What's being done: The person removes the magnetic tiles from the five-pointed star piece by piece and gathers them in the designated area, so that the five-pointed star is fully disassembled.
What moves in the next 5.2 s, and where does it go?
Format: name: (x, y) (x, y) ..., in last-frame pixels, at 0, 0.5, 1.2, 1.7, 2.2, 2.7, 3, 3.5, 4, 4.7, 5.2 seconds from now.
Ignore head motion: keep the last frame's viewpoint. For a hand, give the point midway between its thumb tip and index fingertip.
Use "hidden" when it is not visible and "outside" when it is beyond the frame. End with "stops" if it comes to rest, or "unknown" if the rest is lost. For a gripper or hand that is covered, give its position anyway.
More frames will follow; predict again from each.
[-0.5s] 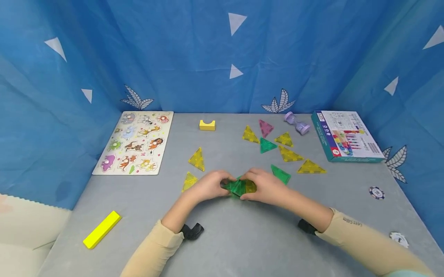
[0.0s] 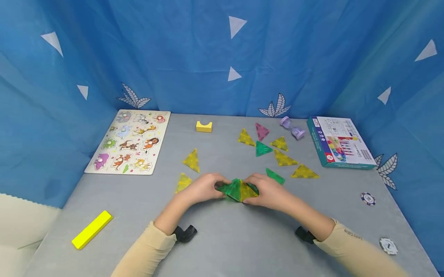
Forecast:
green triangular magnetic tile: (226, 188) (226, 189) (225, 184) (205, 149) (202, 142) (211, 142) stops
purple triangular magnetic tile: hidden hidden (231, 187) (231, 187) (231, 187) (231, 187) (235, 184) (234, 189) (234, 194) (226, 183) (218, 167)
green triangular magnetic tile: (235, 192) (235, 192) (235, 192) (237, 192) (238, 192) (238, 191) (239, 191) (240, 189) (242, 183) (257, 162) (306, 185)
left hand: (227, 192) (229, 193) (219, 189) (198, 155) (196, 143) (224, 156) (235, 186) (232, 188) (232, 190) (222, 180) (214, 164)
right hand: (241, 194) (234, 195) (234, 196) (235, 196) (236, 196) (236, 196) (237, 195) (237, 194) (238, 187) (260, 159) (309, 177)

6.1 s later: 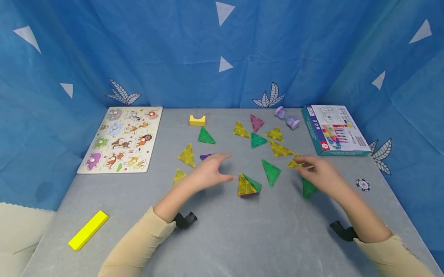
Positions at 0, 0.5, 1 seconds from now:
left hand: (233, 167) (253, 194) unknown
right hand: (295, 167) (255, 188) unknown

